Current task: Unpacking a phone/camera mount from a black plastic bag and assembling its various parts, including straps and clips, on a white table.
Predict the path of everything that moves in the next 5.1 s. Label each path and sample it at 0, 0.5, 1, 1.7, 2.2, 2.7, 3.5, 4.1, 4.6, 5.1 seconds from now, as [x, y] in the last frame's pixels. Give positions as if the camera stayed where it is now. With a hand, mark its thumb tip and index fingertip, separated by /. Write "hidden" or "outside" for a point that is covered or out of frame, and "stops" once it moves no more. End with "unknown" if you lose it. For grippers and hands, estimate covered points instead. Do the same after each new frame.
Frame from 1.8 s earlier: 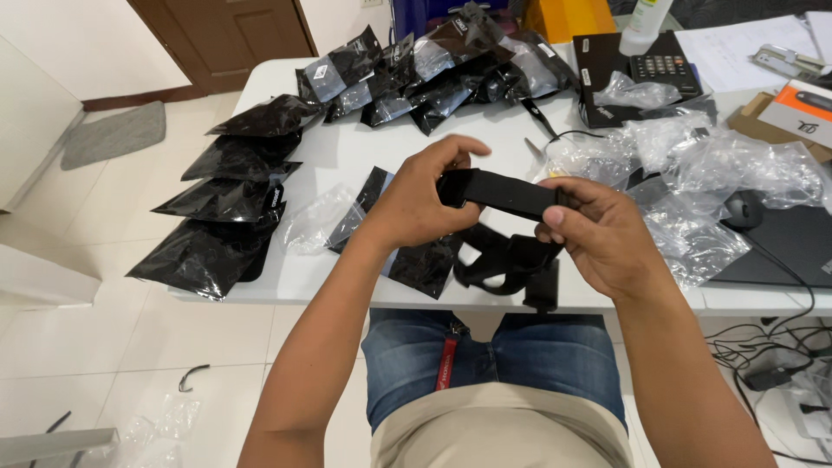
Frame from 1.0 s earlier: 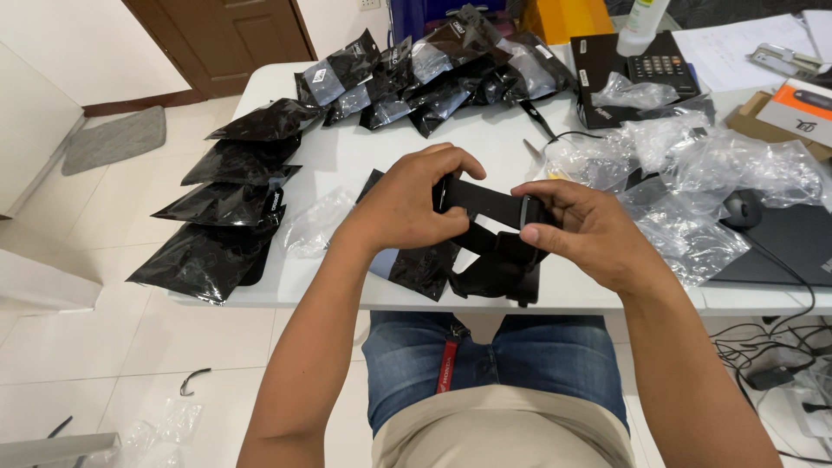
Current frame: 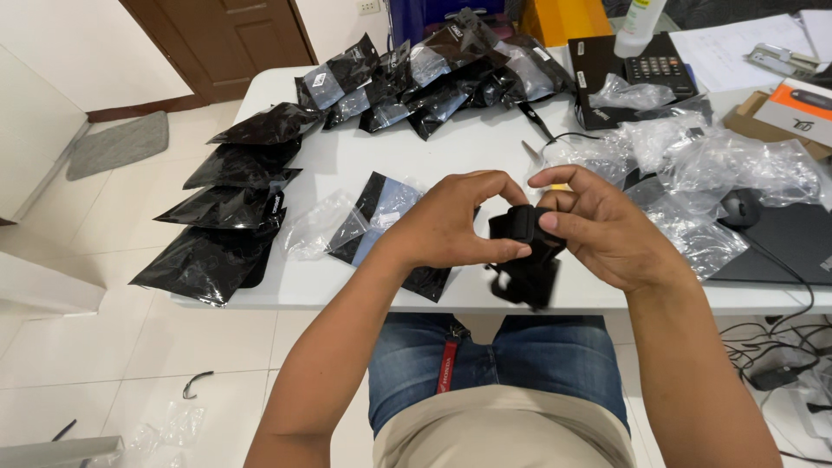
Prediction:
black head strap with phone mount: [524, 254] [536, 255] [531, 262] [524, 226] [516, 186] [563, 119] [532, 193] [546, 191] [546, 160] [511, 154]
left hand: [522, 250]/[524, 207] [512, 252]/[509, 215] [533, 254]/[529, 212] [521, 219]/[515, 151] [538, 142]/[568, 61] [604, 124]/[550, 51] [554, 236]/[520, 182] [535, 237]/[512, 202] [511, 152]/[519, 122] [451, 128]/[453, 105]
right hand: [544, 225]/[534, 183] [568, 223]/[558, 192] [558, 234]/[541, 213] [580, 195]/[568, 211] [620, 142]/[563, 103] [528, 216]/[563, 202] [560, 181]/[546, 167] [595, 173]/[581, 152] [564, 179]/[574, 152] [563, 108]/[562, 111]

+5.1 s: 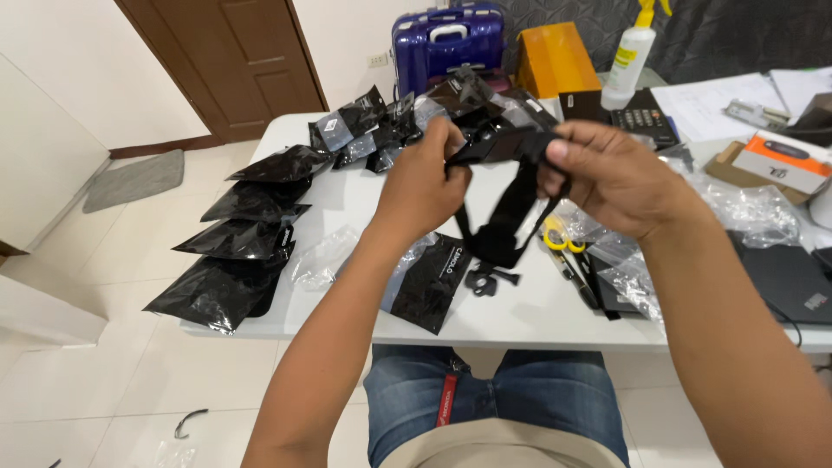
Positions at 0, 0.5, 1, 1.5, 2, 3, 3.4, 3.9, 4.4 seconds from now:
black head strap with phone mount: [504, 195] [488, 187] [495, 180] [490, 178] [492, 266] [501, 274] [511, 275] [495, 259] [518, 264]
left hand: [452, 172]/[454, 152] [440, 171]/[440, 136] [437, 165]/[439, 142] [443, 175]/[437, 143] [452, 285]/[455, 259] [482, 298]/[481, 278] [483, 297]/[483, 280] [483, 277]/[482, 268] [481, 286]/[488, 257]
right hand: [549, 157]/[547, 159] [534, 150]/[539, 155] [565, 138]/[572, 126] [546, 150]/[554, 141] [537, 267]/[540, 262] [506, 275]/[517, 254] [515, 251]/[523, 227] [516, 295]/[534, 271] [521, 274]/[529, 264]

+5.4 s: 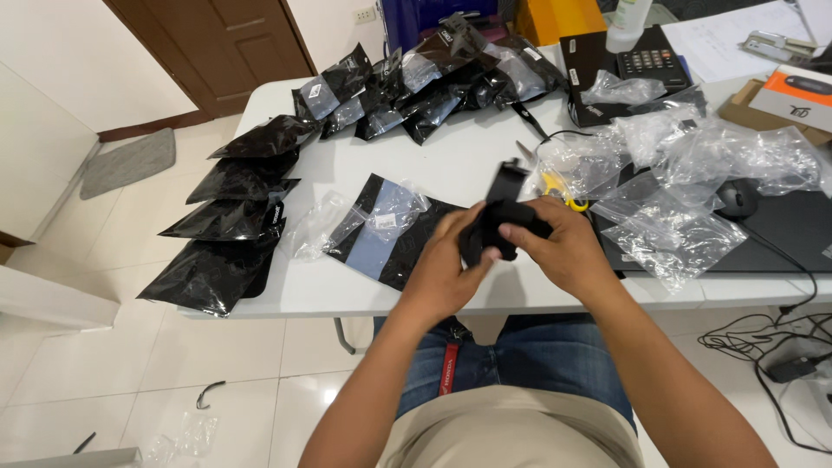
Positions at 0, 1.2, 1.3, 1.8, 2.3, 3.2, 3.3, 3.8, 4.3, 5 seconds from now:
black head strap with phone mount: [502, 218] [497, 232] [495, 229] [471, 226] [469, 230] [470, 232] [497, 250] [522, 261] [511, 269] [512, 282]
left hand: [491, 251]/[483, 203] [497, 256]/[489, 226] [494, 247]/[487, 221] [491, 264]/[477, 218] [473, 249]/[462, 227] [475, 269]/[481, 237] [479, 296]/[505, 273] [469, 263]/[465, 271] [509, 280]/[463, 255] [483, 281]/[483, 257]
right hand: [502, 231]/[508, 218] [514, 246]/[512, 211] [514, 243]/[508, 219] [503, 241]/[486, 217] [538, 239]/[538, 231] [521, 279]/[526, 256] [539, 250]/[545, 211] [545, 258]/[543, 227] [528, 271]/[516, 243] [538, 294]/[561, 232]

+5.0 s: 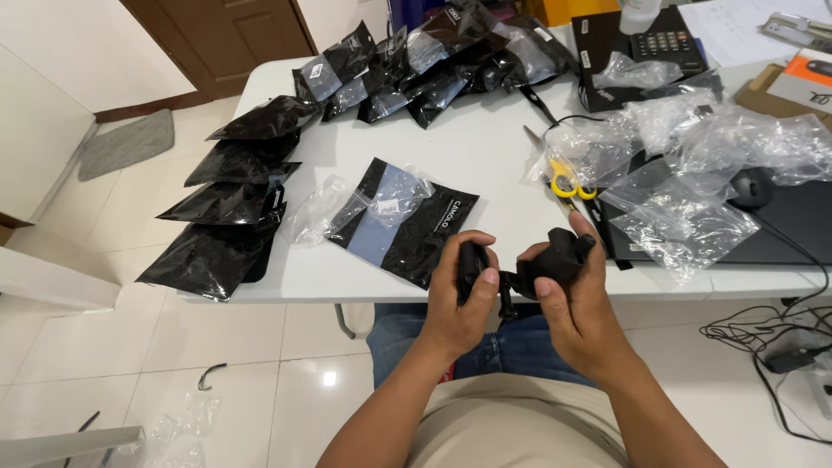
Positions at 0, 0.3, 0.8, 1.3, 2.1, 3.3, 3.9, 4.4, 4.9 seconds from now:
black head strap with phone mount: [520, 269] [520, 270] [518, 270] [519, 267] [529, 240] [492, 267] [505, 237] hidden hidden
black plastic pouch with barcode label: [402, 222] [402, 222] [402, 222] [402, 222] [402, 222] [422, 197] [435, 207] [488, 198] [465, 223]
left hand: [490, 268]/[490, 243] [506, 277]/[504, 249] [512, 272]/[510, 254] [489, 258]/[487, 246] [450, 232]/[423, 217] [444, 217]/[444, 225] [481, 241]/[480, 245] [541, 271]/[530, 273] [463, 252]/[448, 229]
right hand: [547, 282]/[573, 218] [538, 290]/[561, 213] [527, 298]/[547, 204] [495, 323]/[560, 211] [517, 262]/[547, 215] [497, 304]/[495, 226] [498, 246]/[503, 236] [499, 257]/[499, 251] [497, 289]/[498, 266]

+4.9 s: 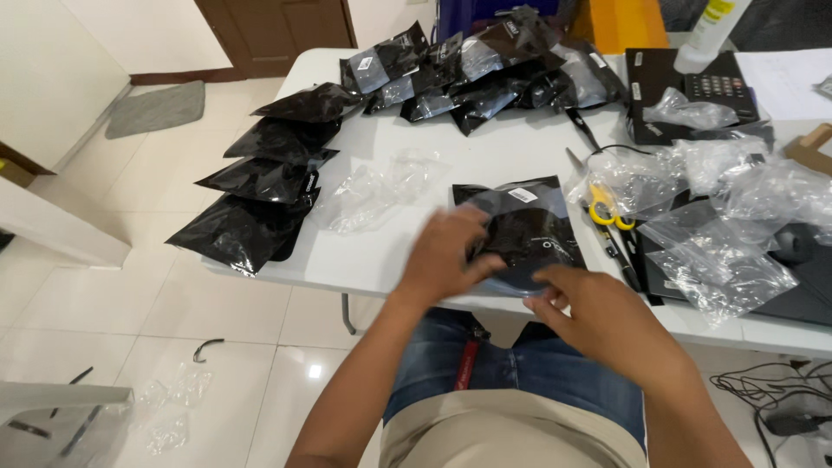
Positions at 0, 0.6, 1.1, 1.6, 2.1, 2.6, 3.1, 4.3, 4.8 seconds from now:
small clear plastic bag: [416, 170] [492, 243] [512, 242] [578, 264] [591, 276] [559, 295] [572, 288] hidden hidden
clear zip bag: [363, 198] [363, 198] [363, 198] [363, 198] [360, 196] [381, 216] [464, 252] [540, 289] [529, 297]
left hand: [502, 262]/[487, 237] [494, 262]/[489, 259] [509, 242]/[501, 253] [468, 229]/[445, 208] [414, 217]/[370, 169] [433, 248]/[394, 181] [471, 283]/[459, 211] [546, 330]/[494, 206] [532, 285]/[513, 271]
right hand: [534, 304]/[535, 282] [508, 264]/[508, 231] [529, 261]/[526, 247] [587, 282]/[587, 253] [597, 297]/[613, 257] [574, 313]/[574, 287] [580, 313]/[601, 287] [558, 300]/[547, 287] [577, 277]/[599, 259]

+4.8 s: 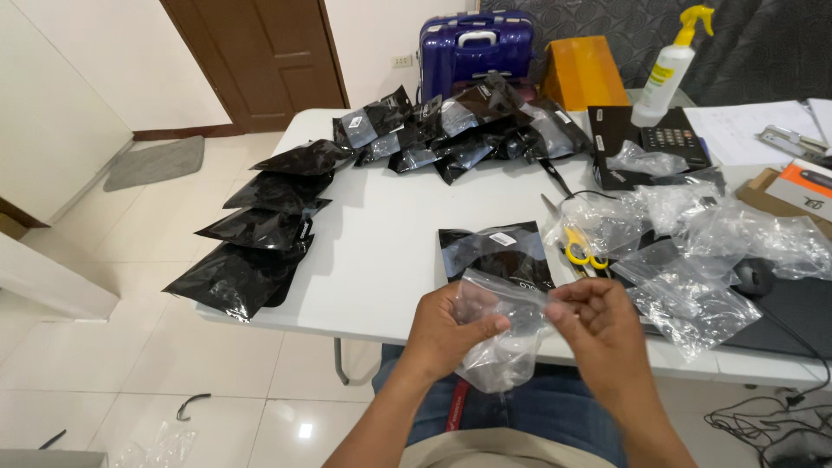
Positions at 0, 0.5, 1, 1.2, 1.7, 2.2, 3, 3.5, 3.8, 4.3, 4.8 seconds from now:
clear zip bag: [501, 329] [487, 290] [476, 284] [486, 292] [513, 337] [515, 349] [523, 368] [513, 387] [497, 368] stops
left hand: [508, 320]/[492, 308] [477, 278]/[465, 270] [449, 262]/[442, 262] [487, 285]/[472, 274] [491, 298]/[494, 288] [508, 328]/[508, 330] [517, 347]/[510, 357] [513, 347]/[498, 358] [491, 325]/[479, 342] [510, 343]/[506, 344] [500, 341]/[499, 345]
right hand: [550, 312]/[569, 294] [557, 317]/[557, 309] [552, 329]/[551, 330] [571, 312]/[582, 289] [549, 285]/[545, 285] [523, 338]/[517, 313] [529, 354]/[528, 357] [522, 354]/[523, 357] [513, 350]/[508, 347] [512, 347]/[510, 351] [509, 354]/[502, 351]

